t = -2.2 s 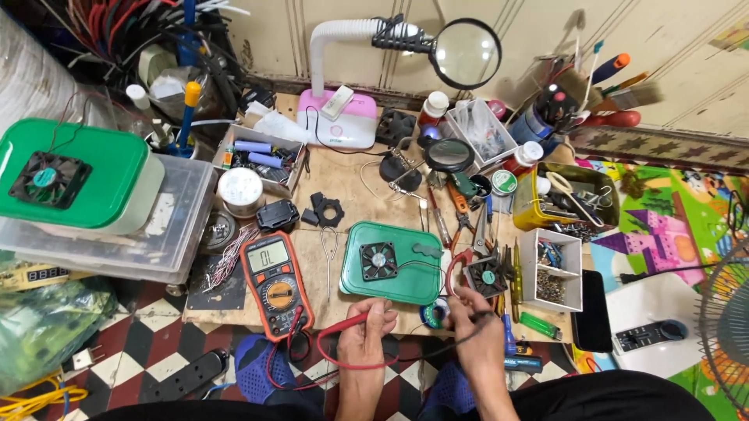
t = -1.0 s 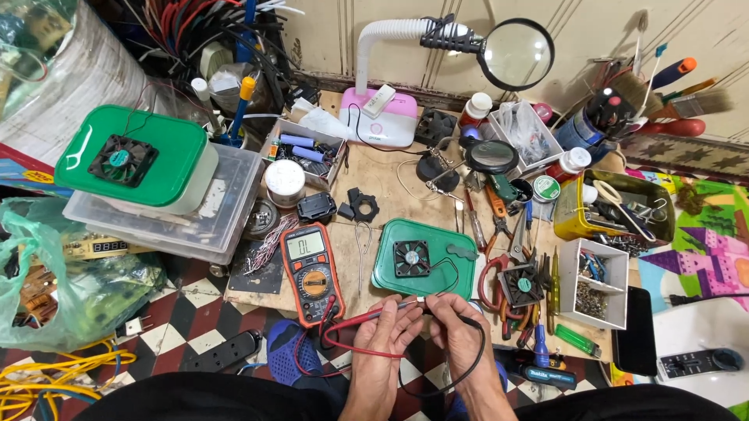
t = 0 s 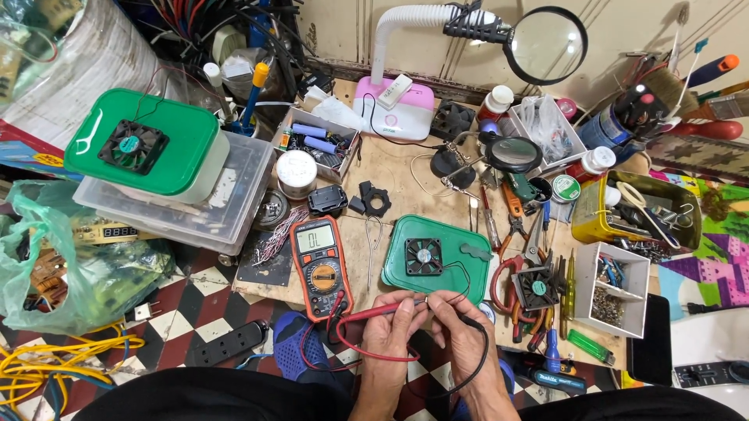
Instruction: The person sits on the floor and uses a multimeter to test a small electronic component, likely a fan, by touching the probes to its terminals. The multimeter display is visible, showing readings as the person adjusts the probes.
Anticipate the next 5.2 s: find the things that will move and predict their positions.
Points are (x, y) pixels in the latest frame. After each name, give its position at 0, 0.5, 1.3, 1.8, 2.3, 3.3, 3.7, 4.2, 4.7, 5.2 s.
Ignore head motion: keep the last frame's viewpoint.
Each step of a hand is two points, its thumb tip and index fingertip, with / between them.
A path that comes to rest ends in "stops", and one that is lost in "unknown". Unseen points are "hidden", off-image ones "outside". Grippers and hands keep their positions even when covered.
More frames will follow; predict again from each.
red multimeter probe: (382, 310) (376, 309) (379, 312) (379, 311) (382, 305) (385, 287) stops
black multimeter probe: (463, 317) (462, 317) (462, 316) (460, 316) (458, 311) (469, 320) (463, 296) (450, 292) (451, 288) (452, 296)
left hand: (407, 301)/(413, 295) (401, 299)/(405, 293) (403, 301)/(410, 295) (404, 301)/(410, 296) (408, 298)/(414, 297) (408, 281)/(413, 282) stops
right hand: (433, 299)/(430, 298) (432, 298)/(426, 294) (434, 299)/(430, 297) (433, 299)/(430, 296) (431, 299)/(429, 297) (451, 321)/(446, 313) (456, 296)/(448, 281) (441, 292)/(439, 277) (443, 290)/(440, 279) (443, 292)/(438, 291)

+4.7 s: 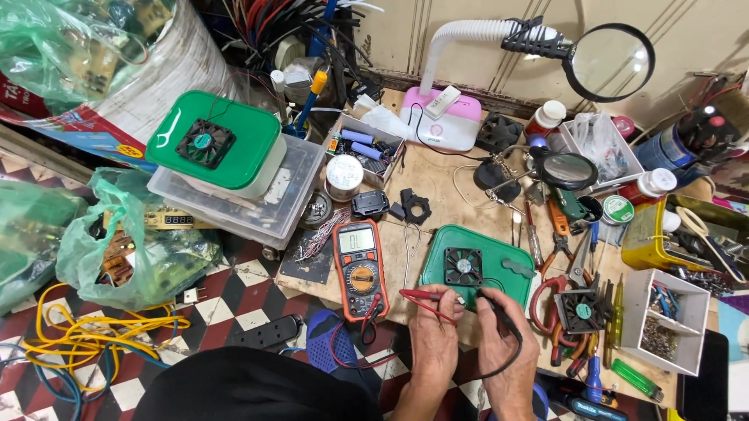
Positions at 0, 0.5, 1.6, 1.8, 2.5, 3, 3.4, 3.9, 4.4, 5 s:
right hand: (483, 304)/(480, 293) (482, 307)/(476, 305) stops

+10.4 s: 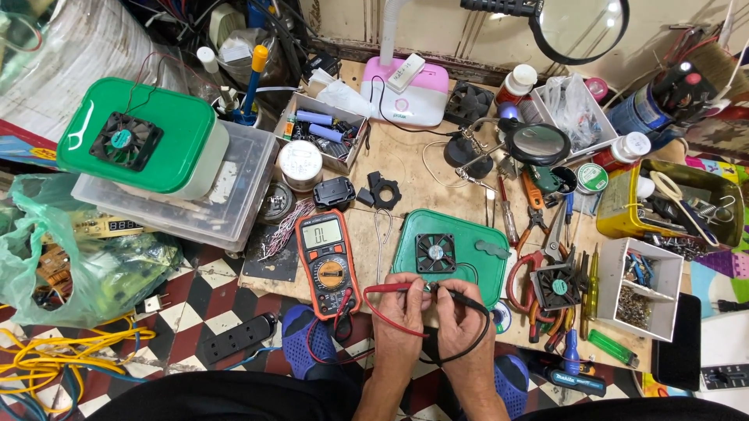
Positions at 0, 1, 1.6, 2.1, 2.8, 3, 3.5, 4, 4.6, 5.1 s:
red multimeter probe: (392, 288) (394, 288) (397, 289) (399, 288) (327, 287) (324, 287) (320, 297) (323, 294) (362, 340) (389, 314)
black multimeter probe: (460, 297) (454, 286) (451, 282) (452, 283) (454, 289) (455, 288) (462, 288) (460, 290) (456, 291) (460, 296)
left hand: (419, 282)/(422, 282) (419, 283)/(422, 283) (418, 285)/(421, 285) (417, 285)/(420, 285) (335, 292)/(317, 264) (343, 276)/(323, 266) (344, 275)/(324, 273) (341, 270)/(322, 277) (371, 306)/(375, 297) (414, 295)/(407, 276)

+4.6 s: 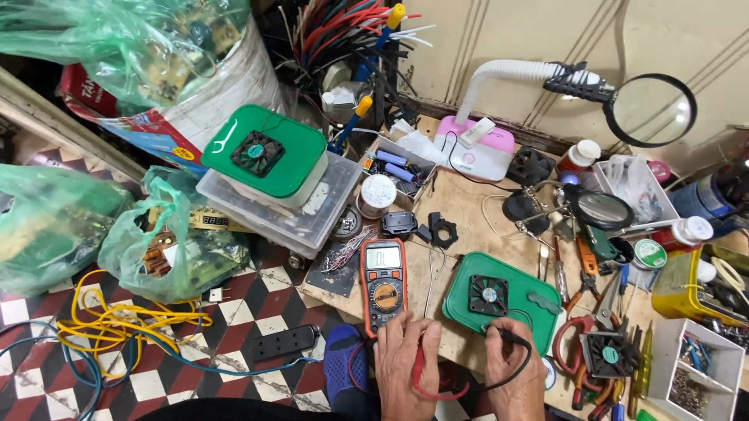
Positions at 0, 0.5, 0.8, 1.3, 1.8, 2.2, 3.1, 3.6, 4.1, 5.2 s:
red multimeter probe: (419, 360) (443, 343) (434, 330) (443, 325) (444, 322) (435, 321) (434, 322) (433, 324) (440, 323) (441, 322)
black multimeter probe: (509, 336) (515, 339) (515, 344) (515, 344) (513, 345) (506, 343) (492, 350) (492, 350) (492, 350) (505, 344)
small metal electronic component: hidden (488, 330) (488, 332) (488, 328) (488, 328) (479, 325) stops
left hand: (434, 329)/(434, 324) (470, 330)/(464, 312) (468, 321)/(467, 321) (471, 318)/(472, 321) (471, 316)/(472, 319) (461, 315)/(462, 316) (460, 315)/(458, 314) (460, 318)/(459, 317) (466, 318)/(465, 320) (467, 320)/(465, 318)
right hand: (494, 329)/(491, 329) (500, 333)/(498, 332) (501, 335)/(498, 335) (503, 336)/(500, 334) (501, 337)/(498, 334) (494, 339)/(490, 331) (480, 343)/(479, 337) (480, 344)/(479, 337) (479, 342)/(478, 337) (491, 335)/(486, 331)

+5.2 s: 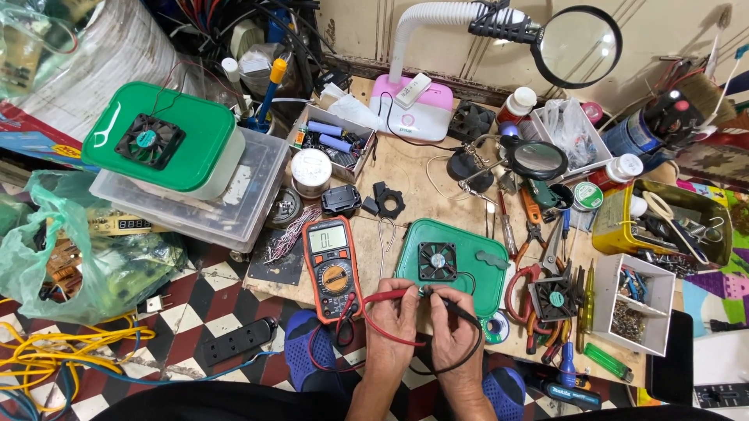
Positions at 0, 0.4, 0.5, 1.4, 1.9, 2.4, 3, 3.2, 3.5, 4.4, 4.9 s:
black multimeter probe: (453, 306) (451, 304) (451, 303) (450, 283) (439, 268) (433, 263) (436, 260) (440, 259) (441, 262) (448, 268) (445, 270)
right hand: (439, 300)/(435, 296) (436, 296)/(432, 295) (436, 296)/(433, 294) (431, 284)/(431, 287) (425, 275)/(425, 283) (421, 271)/(427, 279) (422, 267)/(427, 269) (424, 266)/(429, 271) (424, 266)/(427, 273) (427, 272)/(431, 281) (426, 273)/(428, 284)

